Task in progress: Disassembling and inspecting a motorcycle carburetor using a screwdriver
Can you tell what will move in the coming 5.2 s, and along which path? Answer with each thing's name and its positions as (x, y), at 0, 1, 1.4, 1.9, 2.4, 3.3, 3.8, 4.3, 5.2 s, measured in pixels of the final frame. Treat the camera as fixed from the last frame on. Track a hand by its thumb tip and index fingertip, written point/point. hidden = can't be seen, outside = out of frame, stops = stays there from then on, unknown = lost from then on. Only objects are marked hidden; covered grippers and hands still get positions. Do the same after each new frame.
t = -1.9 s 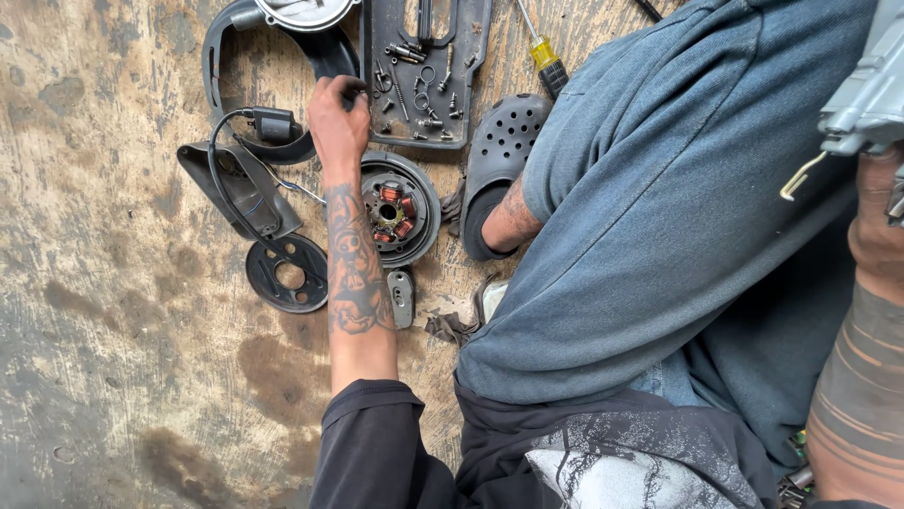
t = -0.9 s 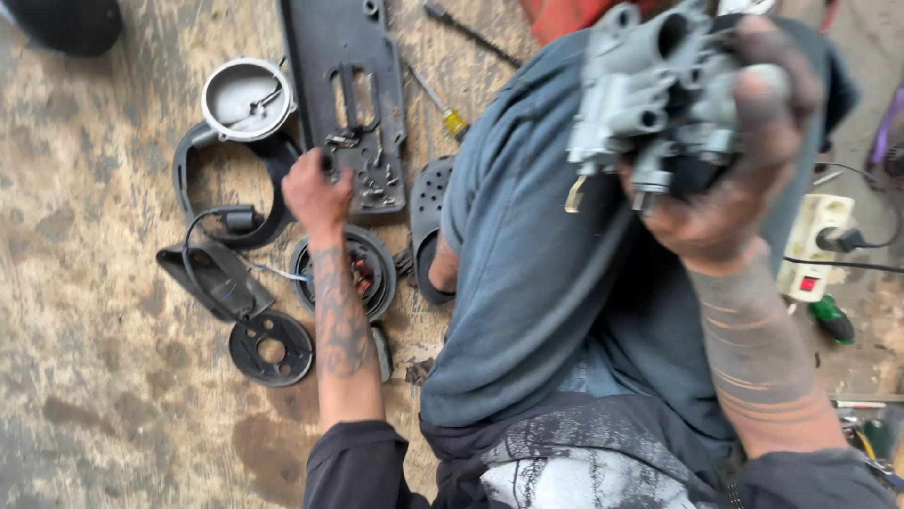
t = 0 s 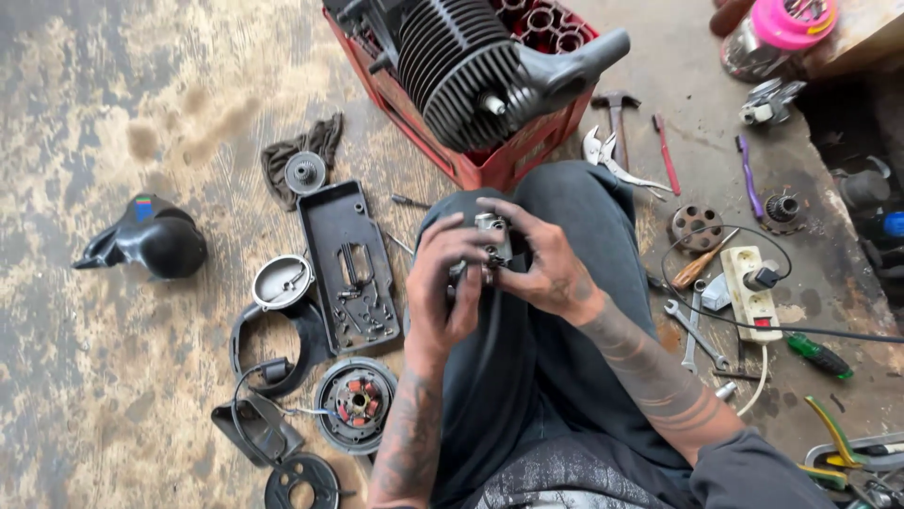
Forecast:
grey metal carburetor: (484, 247) (469, 245) (470, 243) (469, 251) (461, 257) (468, 239) (451, 244) (455, 255) (463, 278)
grey and orange screwdriver: hidden hidden hidden hidden hidden hidden (676, 243) (621, 258) (662, 214)
black round carburetor part: (517, 252) (530, 311) hidden hidden hidden hidden hidden hidden hidden
left hand: (476, 267)/(487, 258) (498, 261)/(471, 228) (497, 258)/(470, 228) (494, 266)/(472, 238) (492, 261)/(465, 230) (496, 255)/(463, 228) (464, 267)/(442, 255) unknown
right hand: (479, 277)/(479, 203) (495, 318)/(518, 278) (483, 324)/(481, 319) (499, 252)/(498, 243) (473, 246)/(470, 231) (518, 234)/(482, 236) (760, 184)/(777, 157) (620, 263)/(630, 239) (711, 203)/(767, 119)

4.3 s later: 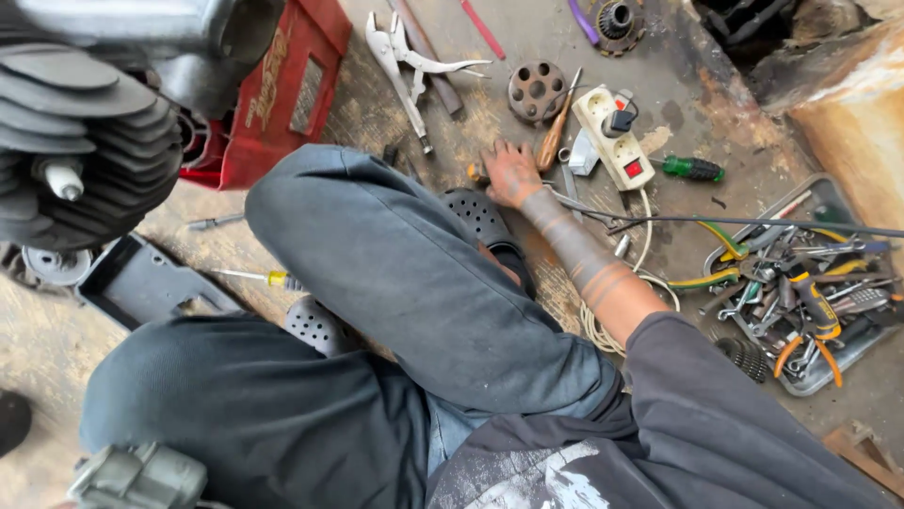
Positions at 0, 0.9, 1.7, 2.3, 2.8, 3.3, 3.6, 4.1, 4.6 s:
grey metal carburetor: (195, 464) (207, 508) outside outside outside outside outside outside outside
grey and orange screwdriver: (494, 177) hidden outside outside outside outside outside outside outside
right hand: (495, 184)/(493, 152) outside outside outside unknown

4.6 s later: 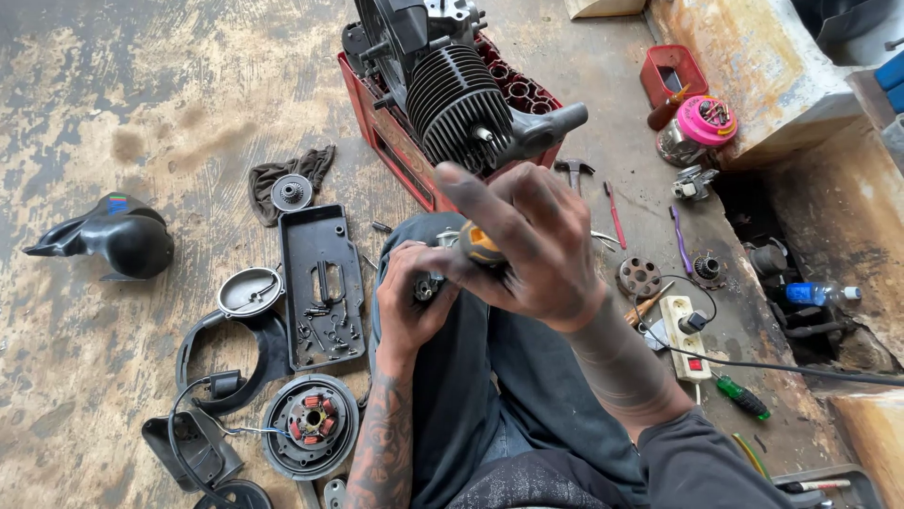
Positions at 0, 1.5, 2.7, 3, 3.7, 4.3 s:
grey and orange screwdriver: (476, 245) (483, 237) (484, 246) (488, 251) (498, 247) (502, 239)
right hand: (427, 254)/(455, 169) (493, 269)/(466, 181) (483, 257)/(481, 168) (488, 284)/(478, 182) (471, 275)/(489, 197) (477, 255)/(500, 184)

